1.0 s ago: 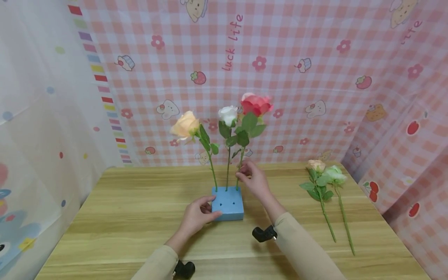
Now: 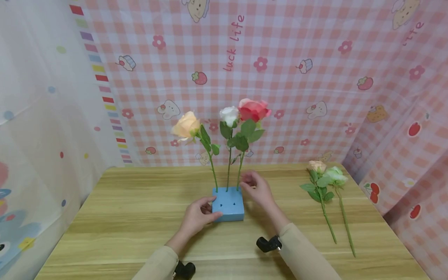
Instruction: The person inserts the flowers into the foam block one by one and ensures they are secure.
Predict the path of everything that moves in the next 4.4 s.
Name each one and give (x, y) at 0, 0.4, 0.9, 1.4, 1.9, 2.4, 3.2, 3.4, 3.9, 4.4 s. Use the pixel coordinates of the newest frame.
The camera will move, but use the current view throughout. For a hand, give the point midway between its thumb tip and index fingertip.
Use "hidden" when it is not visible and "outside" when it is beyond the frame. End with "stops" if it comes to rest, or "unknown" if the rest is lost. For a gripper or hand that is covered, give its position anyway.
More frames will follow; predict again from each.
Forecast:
right hand: (240, 178) (245, 187) (261, 195) (289, 198) (321, 196) (338, 204) (337, 212) stops

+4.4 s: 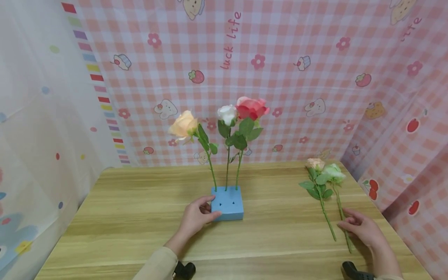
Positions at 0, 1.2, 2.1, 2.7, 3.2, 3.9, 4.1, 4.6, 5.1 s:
light green rose: (337, 194) (322, 166) (280, 154) (255, 156) (234, 158) (223, 156) (223, 157) (217, 160) (214, 165)
right hand: (335, 212) (313, 195) (274, 189) (251, 189) (233, 187) (220, 183) (219, 184) (217, 186) (216, 190)

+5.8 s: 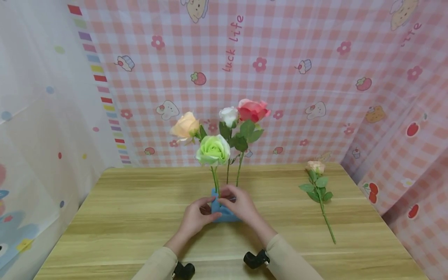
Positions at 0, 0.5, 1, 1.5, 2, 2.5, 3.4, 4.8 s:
right hand: (218, 194) (234, 196) (254, 203) (286, 205) (311, 202) (318, 206) (318, 210) (321, 211)

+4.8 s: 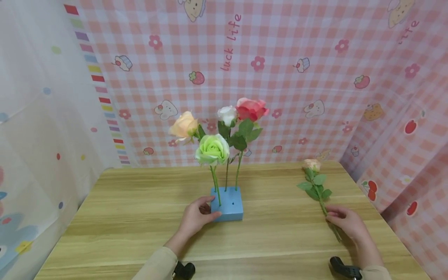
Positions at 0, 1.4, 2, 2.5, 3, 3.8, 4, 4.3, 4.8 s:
pale peach rose: (318, 192) (289, 173) (275, 168) (267, 163) (256, 159) (247, 158) (247, 158) (245, 161) (242, 166)
right hand: (321, 209) (285, 203) (266, 199) (252, 195) (243, 190) (234, 188) (234, 187) (233, 189) (233, 192)

